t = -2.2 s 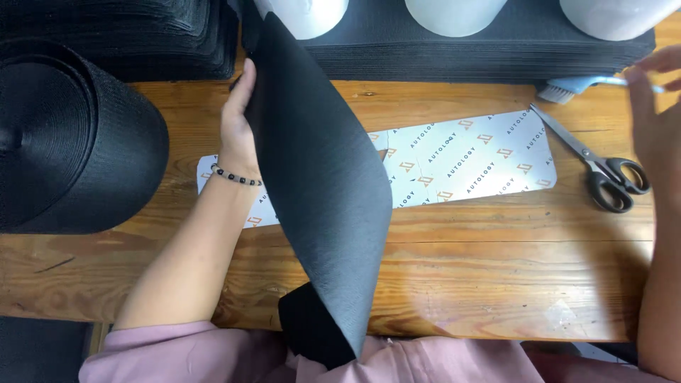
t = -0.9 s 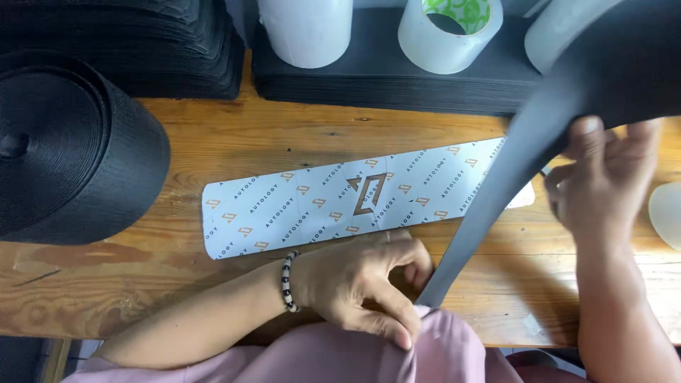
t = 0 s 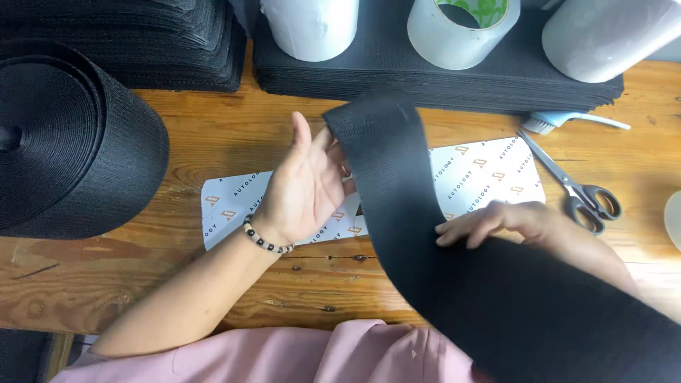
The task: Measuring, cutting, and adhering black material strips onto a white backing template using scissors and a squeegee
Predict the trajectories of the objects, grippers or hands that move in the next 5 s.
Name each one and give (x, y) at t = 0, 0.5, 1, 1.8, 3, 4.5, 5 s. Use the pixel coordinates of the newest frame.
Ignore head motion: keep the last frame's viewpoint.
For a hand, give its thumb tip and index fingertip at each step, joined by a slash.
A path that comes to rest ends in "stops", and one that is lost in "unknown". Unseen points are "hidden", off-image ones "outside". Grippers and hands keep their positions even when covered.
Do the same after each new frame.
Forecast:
long black fabric strip: (468, 287) (377, 280) (385, 282) (372, 276) (372, 270) (377, 259) (379, 259)
black-handled scissors: (570, 187) (570, 187) (570, 187) (565, 188) (580, 148) (442, 197) (441, 198)
left hand: (302, 119)/(363, 119) (385, 204)/(390, 194) (395, 214)/(405, 195) (376, 187)/(380, 178) (374, 188)/(375, 190) (366, 183)/(371, 169) (370, 187)/(374, 177)
right hand: (499, 246)/(479, 248) (449, 256)/(431, 261) (443, 209)/(455, 212) (575, 196)/(574, 181) (597, 187)/(593, 171) (431, 246)/(454, 219) (430, 250)/(454, 222)

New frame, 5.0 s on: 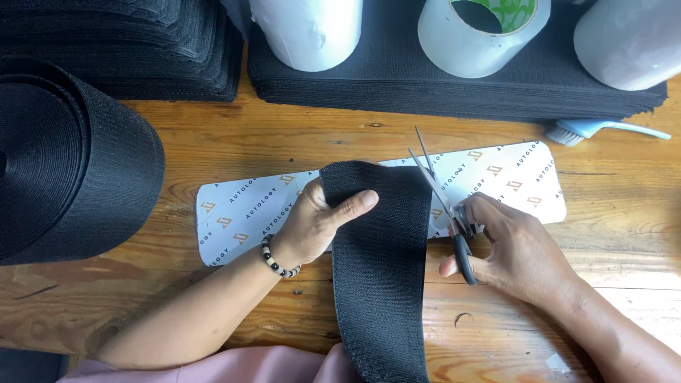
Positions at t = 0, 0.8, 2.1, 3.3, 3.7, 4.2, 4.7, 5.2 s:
long black fabric strip: (380, 277) (378, 278) (378, 281) (377, 281) (383, 278) (394, 283) (404, 273) (314, 334)
black-handled scissors: (450, 212) (451, 210) (450, 209) (494, 179) (485, 177) (468, 192) (484, 192) (455, 207)
left hand: (372, 198)/(376, 186) (374, 199)/(384, 180) (375, 200)/(385, 182) (376, 203)/(381, 194) (367, 206)/(363, 212) (379, 208)/(393, 206) (361, 177)/(372, 152) (390, 212)/(406, 268)
right hand: (439, 269)/(466, 238) (439, 265)/(471, 239) (441, 266)/(482, 235) (465, 229)/(483, 217) (456, 215)/(463, 216) (443, 231)/(446, 221) (447, 229)/(438, 223) (426, 247)/(418, 226)

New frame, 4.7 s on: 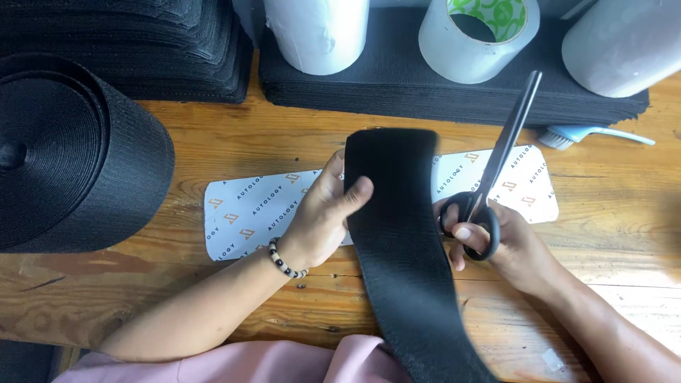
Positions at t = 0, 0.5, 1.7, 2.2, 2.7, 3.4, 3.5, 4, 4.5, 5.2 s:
long black fabric strip: (408, 266) (321, 324) (359, 291) (364, 274) (367, 274) stops
black-handled scissors: (484, 189) (458, 204) (445, 213) (470, 202) (445, 216) stops
left hand: (368, 174)/(378, 152) (394, 209)/(409, 262) (400, 217)/(393, 217) (373, 189)/(363, 194) (371, 188)/(361, 194) (373, 189)/(360, 197) stops
right hand: (448, 226)/(440, 221) (428, 243)/(420, 222) (442, 229)/(465, 230) (452, 246)/(468, 232) (435, 266)/(458, 242) (432, 264)/(459, 241) (432, 265)/(459, 242) (432, 265)/(465, 241) stops

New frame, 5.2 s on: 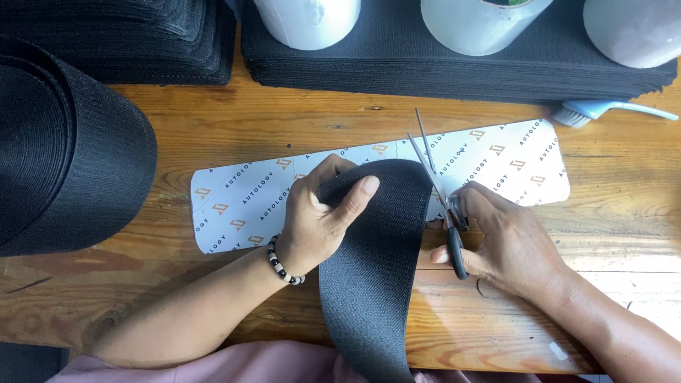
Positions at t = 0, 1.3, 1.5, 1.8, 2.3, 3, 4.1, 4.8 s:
black-handled scissors: (447, 203) (485, 181) (483, 180) (459, 191) (451, 199) stops
right hand: (435, 256)/(469, 230) (467, 229)/(480, 206) (464, 228)/(480, 202) (449, 242)/(476, 212) (443, 248)/(477, 218) (442, 245)/(479, 212) stops

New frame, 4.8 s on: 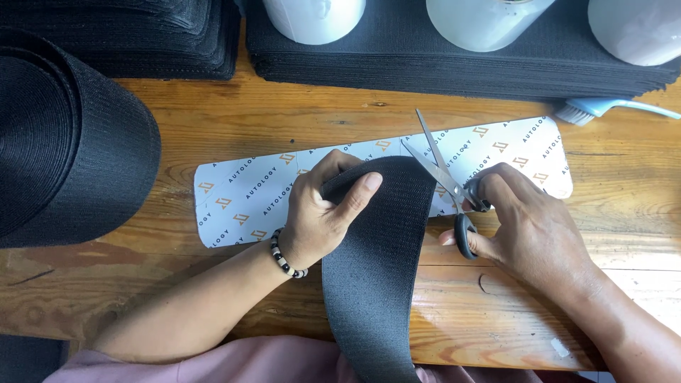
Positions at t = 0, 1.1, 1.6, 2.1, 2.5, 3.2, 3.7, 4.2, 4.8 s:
long black fabric strip: (370, 271) (371, 270) (366, 267) (358, 266) (362, 271) (496, 259) (449, 266) (428, 170) (414, 150)
black-handled scissors: (455, 190) (500, 180) (564, 171) (627, 161) stops
left hand: (373, 178)/(361, 184) (372, 175)/(360, 181) (367, 163)/(366, 159) (359, 158)/(368, 141) (360, 162)/(360, 119) (403, 233)/(408, 177) (421, 307)/(427, 268) (356, 196)/(330, 98) (288, 98)/(240, 36)
right hand: (444, 239)/(485, 205) (483, 226)/(492, 195) unknown

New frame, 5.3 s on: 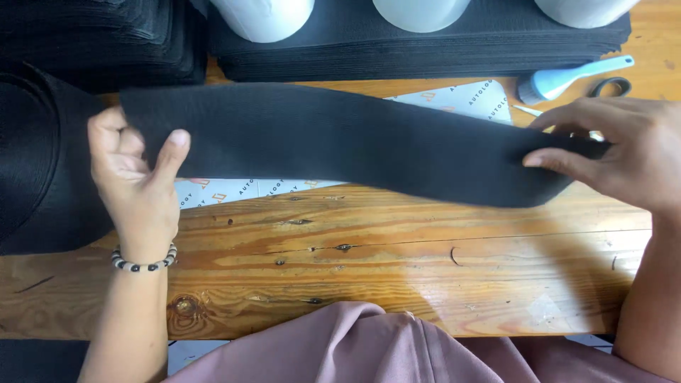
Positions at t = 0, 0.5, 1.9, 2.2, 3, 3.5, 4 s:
long black fabric strip: (356, 140) (344, 140) (359, 157) (353, 195) (290, 228) (291, 224) (293, 223)
left hand: (179, 133)/(134, 115) (165, 140)/(152, 138) (180, 165)/(164, 134) (173, 225)/(163, 182) (366, 179)/(365, 169) stops
right hand: (532, 158)/(548, 125) (527, 139)/(547, 130) (548, 136)/(569, 108) (549, 151)/(559, 132) (453, 184)/(464, 165) (467, 162)/(475, 160) (500, 123)/(506, 135)

